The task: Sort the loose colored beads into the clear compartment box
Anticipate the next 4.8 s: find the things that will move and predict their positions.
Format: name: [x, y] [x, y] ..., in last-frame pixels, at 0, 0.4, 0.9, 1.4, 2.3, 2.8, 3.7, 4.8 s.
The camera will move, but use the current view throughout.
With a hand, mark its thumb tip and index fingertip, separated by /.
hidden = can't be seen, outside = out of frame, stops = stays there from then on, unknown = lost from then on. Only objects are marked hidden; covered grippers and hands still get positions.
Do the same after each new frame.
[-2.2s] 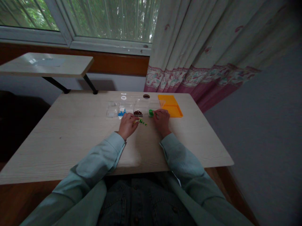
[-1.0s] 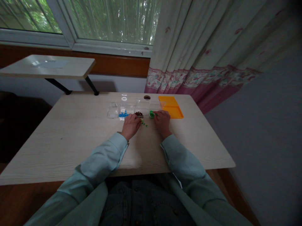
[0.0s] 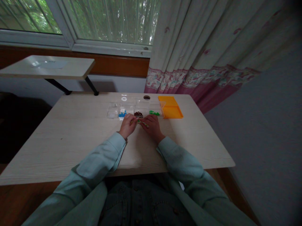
small green bead: [139, 120] [139, 120] [139, 120] [156, 114] hidden hidden hidden hidden
small green bead: hidden hidden hidden hidden hidden [142, 123] [139, 119] [155, 114]
left hand: [137, 119]/[136, 122] [138, 119]/[137, 123] [138, 119]/[138, 123] [134, 117]/[134, 119] [142, 125]/[142, 122] [142, 125]/[142, 122] [137, 118]/[138, 122] [138, 118]/[137, 121]
right hand: [140, 123]/[139, 120] [141, 123]/[139, 120] [141, 123]/[140, 122] [157, 113]/[157, 113] [156, 113]/[156, 114] [155, 113]/[155, 115] [141, 123]/[138, 120] [155, 113]/[155, 113]

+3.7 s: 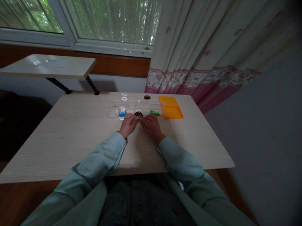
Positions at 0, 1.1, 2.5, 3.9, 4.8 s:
small green bead: [139, 119] [155, 114] hidden hidden hidden
small green bead: hidden hidden [143, 125] [140, 119] [156, 113]
left hand: [137, 118]/[138, 121] [138, 118]/[138, 121] [143, 128]/[143, 126] [139, 120]/[139, 118] [135, 120]/[137, 119]
right hand: [141, 123]/[138, 119] [156, 113]/[155, 113] [154, 113]/[153, 114] [142, 121]/[141, 121] [157, 113]/[156, 113]

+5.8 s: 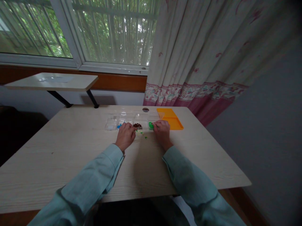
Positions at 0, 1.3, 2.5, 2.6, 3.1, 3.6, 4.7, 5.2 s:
small green bead: hidden [138, 132] [140, 129] [147, 126] [157, 123] hidden hidden hidden
left hand: [134, 132]/[137, 130] [138, 133]/[136, 133] [137, 127]/[137, 131] [136, 126]/[136, 130] [136, 127]/[137, 129] [141, 136]/[142, 132] [137, 127]/[137, 129] [140, 129]/[138, 132]
right hand: [154, 124]/[153, 125] [153, 124]/[152, 124] [143, 130]/[142, 131] [149, 126]/[147, 127] [158, 124]/[157, 124] [156, 124]/[154, 124] [143, 132]/[141, 128] [142, 132]/[140, 131]

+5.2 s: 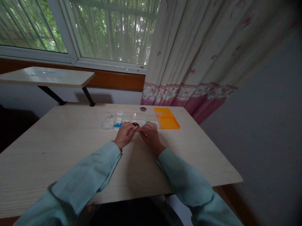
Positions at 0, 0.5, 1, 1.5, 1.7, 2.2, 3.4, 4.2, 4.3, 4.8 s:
small green bead: [143, 137] [143, 137] [143, 137] [143, 137] [143, 137] [141, 137] [150, 124] hidden hidden hidden
small green bead: [137, 129] [153, 123] hidden hidden hidden hidden hidden hidden hidden hidden
left hand: [137, 128]/[135, 132] [127, 124]/[128, 127] [138, 133]/[139, 133] [142, 139]/[143, 136] [141, 139]/[143, 135] [141, 138]/[141, 137] [130, 125]/[130, 129] [129, 126]/[129, 128] [130, 128]/[129, 128] [130, 132]/[132, 131]
right hand: [139, 131]/[137, 130] [156, 123]/[154, 123] [153, 123]/[152, 124] [150, 123]/[149, 124] [150, 123]/[149, 124] [149, 124]/[148, 124] [151, 123]/[150, 125] stops

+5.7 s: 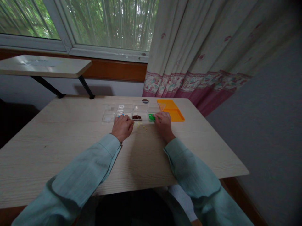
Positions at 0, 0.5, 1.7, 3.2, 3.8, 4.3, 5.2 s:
small green bead: hidden hidden [134, 124] [146, 120] [157, 115] hidden hidden
right hand: [155, 116]/[154, 116] [155, 115]/[153, 116] [154, 116]/[153, 117] [146, 120]/[146, 121] [158, 115]/[157, 115] [157, 115]/[156, 115] [156, 116]/[155, 116]

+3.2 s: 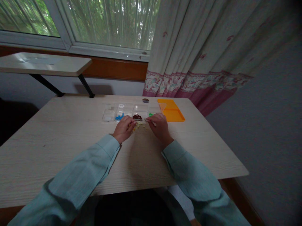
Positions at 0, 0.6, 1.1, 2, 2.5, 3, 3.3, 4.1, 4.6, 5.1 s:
small green bead: [146, 120] [157, 115] hidden hidden hidden hidden hidden hidden hidden hidden
small yellow bead: hidden hidden hidden [136, 128] [135, 122] [137, 123] [137, 123] [171, 114] hidden hidden
left hand: [136, 122]/[135, 126] [134, 121]/[134, 124] [135, 122]/[133, 125] [136, 128]/[133, 128] [134, 122]/[133, 124] [136, 122]/[135, 125] [136, 122]/[135, 126] [134, 122]/[133, 125] [137, 126]/[135, 126] [136, 129]/[134, 128]
right hand: [147, 120]/[146, 121] [159, 115]/[157, 115] [158, 115]/[156, 115] [156, 115]/[155, 115] [144, 123]/[143, 122] [138, 125]/[137, 124] [138, 126]/[137, 127] [174, 113]/[172, 113] stops

